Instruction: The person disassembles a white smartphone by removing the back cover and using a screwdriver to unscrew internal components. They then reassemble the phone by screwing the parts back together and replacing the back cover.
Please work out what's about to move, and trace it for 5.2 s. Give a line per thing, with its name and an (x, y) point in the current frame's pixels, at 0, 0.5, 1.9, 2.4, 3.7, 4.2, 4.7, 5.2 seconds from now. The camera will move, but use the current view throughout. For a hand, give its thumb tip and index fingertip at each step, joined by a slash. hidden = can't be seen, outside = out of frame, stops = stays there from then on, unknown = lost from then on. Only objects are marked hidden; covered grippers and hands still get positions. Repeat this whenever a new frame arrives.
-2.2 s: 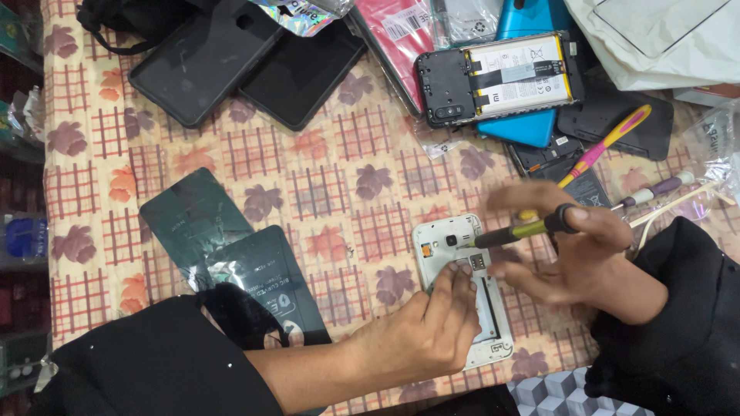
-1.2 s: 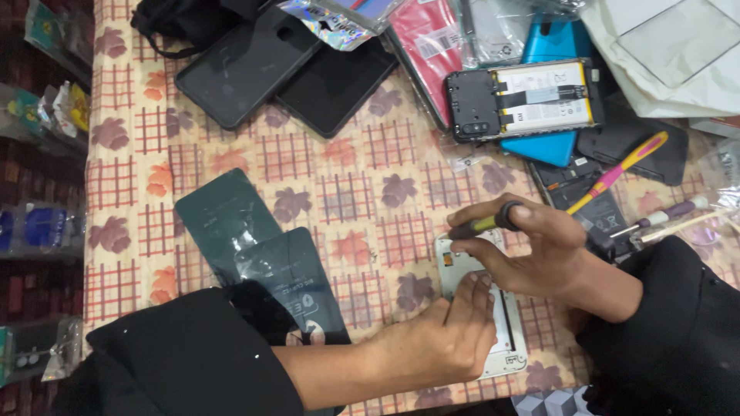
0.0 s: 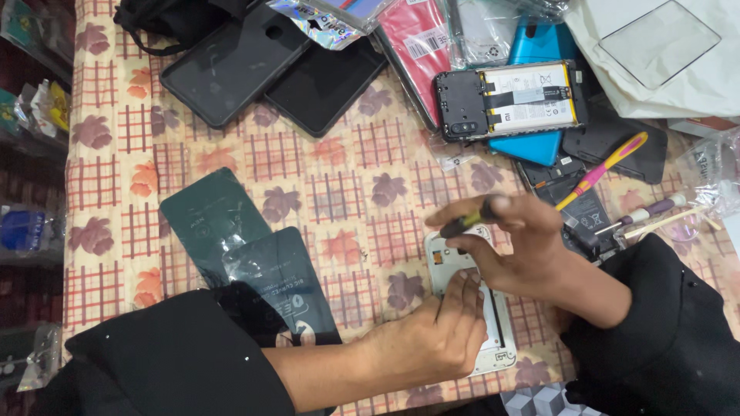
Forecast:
black and yellow-green screwdriver: (469, 220) (473, 213) (464, 230) (489, 227) (544, 211) (544, 213) (528, 214) (526, 234)
right hand: (450, 243)/(488, 200) (453, 243)/(494, 203) (458, 240)/(483, 220) (454, 237)/(500, 199) (500, 234)/(570, 190) (498, 233)/(563, 183) (506, 239)/(538, 191) (514, 242)/(506, 239)

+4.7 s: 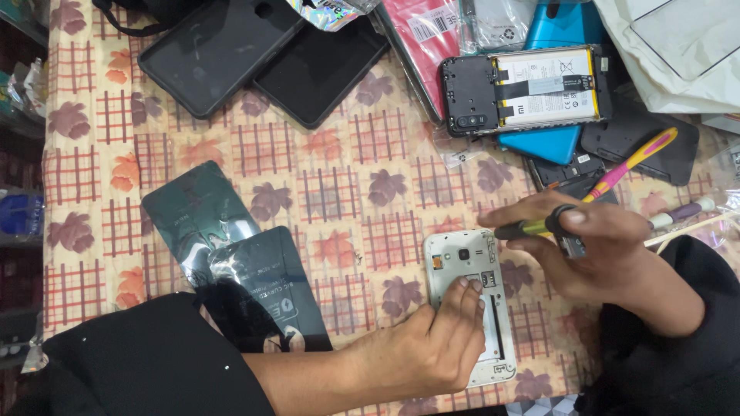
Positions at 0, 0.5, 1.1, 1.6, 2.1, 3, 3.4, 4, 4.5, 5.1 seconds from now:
white smartphone with open back: (469, 307) (471, 306) (468, 309) (468, 310) (466, 311) (466, 311) (454, 315) (454, 315) (456, 308) (434, 240)
black and yellow-green screwdriver: (534, 228) (533, 244) (542, 223) (546, 231) (539, 226) (560, 230) (577, 222) (562, 231) (553, 233) (552, 236)
left hand: (459, 325)/(454, 302) (464, 332)/(455, 306) (458, 344)/(457, 302) (456, 337)/(454, 303) (460, 335)/(455, 302) (459, 339)/(462, 303) (335, 272)/(345, 265) (337, 259)/(335, 269) outside/(464, 400) (445, 295)/(449, 289)
right hand: (510, 250)/(546, 206) (520, 252)/(511, 249) (524, 264)/(585, 214) (509, 251)/(594, 213) (506, 252)/(575, 202) (531, 255)/(627, 215) (535, 238)/(625, 194) (525, 241)/(614, 218) (516, 245)/(607, 226) (517, 245)/(608, 233)

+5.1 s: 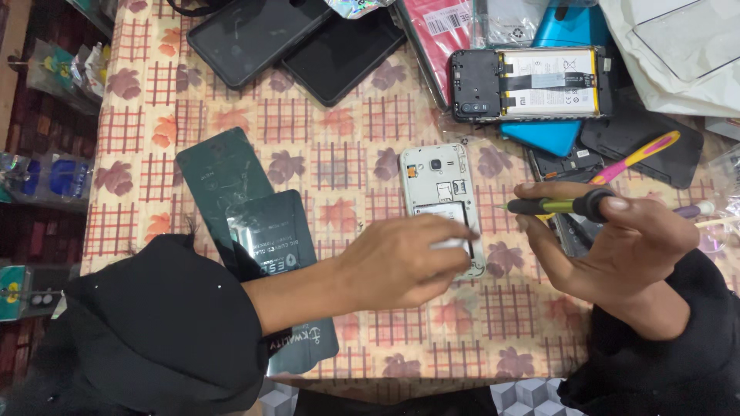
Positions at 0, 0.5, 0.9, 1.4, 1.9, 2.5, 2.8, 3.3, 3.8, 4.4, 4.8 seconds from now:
black and yellow-green screwdriver: (555, 206) (552, 216) (570, 215) (566, 222) (564, 225) (580, 226) (555, 224) (540, 250) (546, 261) (554, 253) (573, 258)
left hand: (450, 270)/(454, 265) (446, 288)/(456, 281) (445, 281)/(453, 272) (446, 284)/(456, 272) (460, 278)/(461, 265) (455, 274)/(459, 266) (451, 274)/(460, 265) (448, 276)/(459, 266) (448, 298)/(449, 287) (434, 275)/(443, 260) (462, 273)/(463, 250)
right hand: (523, 219)/(607, 196) (522, 229)/(607, 202) (536, 231)/(628, 208) (569, 253)/(535, 207) (606, 225)/(541, 212) (593, 250)/(541, 224) (527, 248)/(610, 216) (527, 273)/(593, 210) (580, 256)/(528, 270) (603, 261)/(528, 264) (607, 240)/(525, 256)

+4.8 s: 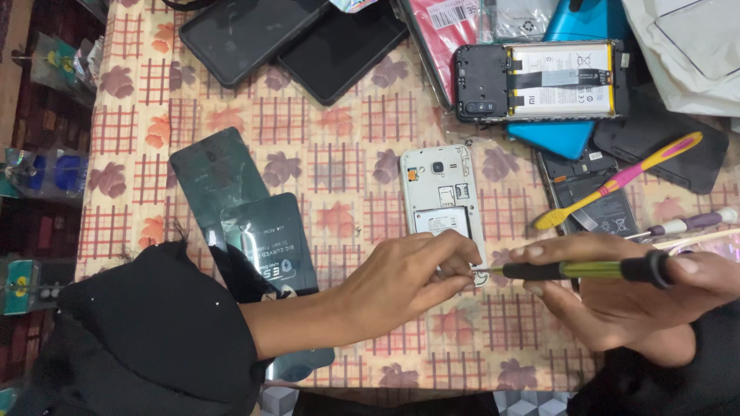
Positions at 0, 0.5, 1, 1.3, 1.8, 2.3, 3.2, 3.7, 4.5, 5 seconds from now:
white smartphone with open back: (443, 216) (442, 219) (442, 219) (442, 219) (442, 219) (442, 219) (442, 219) (442, 296) (435, 315) (459, 310)
black and yellow-green screwdriver: (584, 269) (588, 274) (591, 270) (586, 284) (551, 286) (540, 315) (532, 313) (479, 302) (440, 388) (580, 292)
left hand: (466, 283)/(468, 260) (466, 282)/(473, 259) (468, 284)/(475, 261) (470, 293)/(482, 256) (468, 273)/(475, 233) (467, 273)/(477, 235) (394, 189)/(401, 178) (359, 215)/(352, 222) (384, 273)/(383, 259) (418, 386)/(485, 276)
right hand: (620, 253)/(533, 265) (646, 305)/(571, 331) (590, 219)/(569, 266) (554, 296)/(547, 267) (529, 302)/(593, 259) (513, 331)/(495, 286) (578, 327)/(499, 293) (499, 289)/(496, 261) (476, 373)/(447, 358) (627, 295)/(642, 259)

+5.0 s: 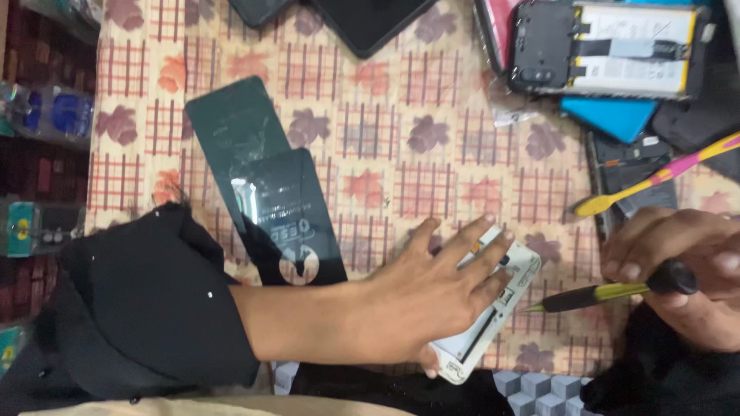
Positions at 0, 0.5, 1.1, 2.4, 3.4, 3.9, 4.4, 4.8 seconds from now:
white smartphone with open back: (480, 300) (482, 214) (480, 211) (466, 213) (480, 211) (481, 209) (485, 215) (476, 212)
black and yellow-green screwdriver: (613, 291) (600, 257) (590, 305) (558, 276) (569, 294) (565, 301) (565, 310) (555, 320)
left hand: (429, 371)/(506, 267) (465, 290)/(482, 168) (466, 288)/(482, 166) (381, 201)/(392, 191) (453, 258)/(454, 260) (458, 271)/(453, 270) (460, 275)/(452, 273) (449, 273)/(447, 267)
right hand: (664, 298)/(689, 263) (576, 291)/(624, 239) (664, 328)/(547, 299) (525, 317)/(564, 274) (522, 303)/(549, 281) (539, 311)/(528, 282) (545, 330)/(530, 282) (563, 349)/(527, 295)

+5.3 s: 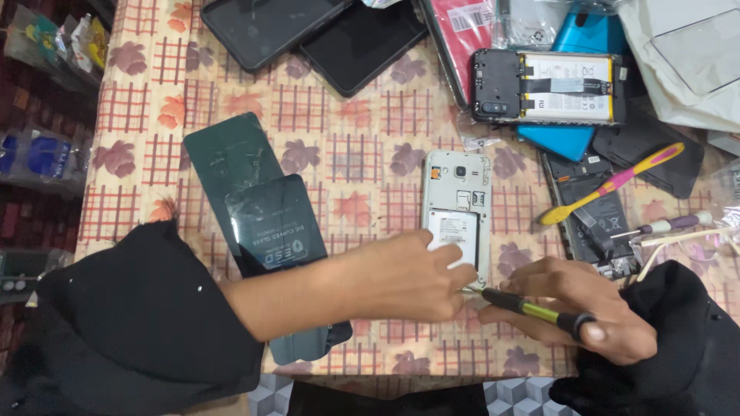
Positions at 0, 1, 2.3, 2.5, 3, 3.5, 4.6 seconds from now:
white smartphone with open back: (456, 222) (466, 217) (471, 197) (469, 196) (477, 216) (478, 219) (478, 206)
black and yellow-green screwdriver: (536, 311) (536, 279) (522, 298) (520, 299) (548, 314) (547, 305) (549, 250)
left hand: (437, 291)/(426, 282) (442, 302)/(436, 292) (436, 286)/(436, 260) (436, 288)/(440, 263) (430, 298)/(435, 280) (444, 310)/(441, 296) (444, 309)/(443, 298)
right hand: (511, 328)/(517, 281) (503, 291)/(575, 278) (529, 307)/(527, 294) (564, 321)/(522, 284) (514, 311)/(608, 343) (515, 304)/(601, 313) (517, 276)/(607, 238)

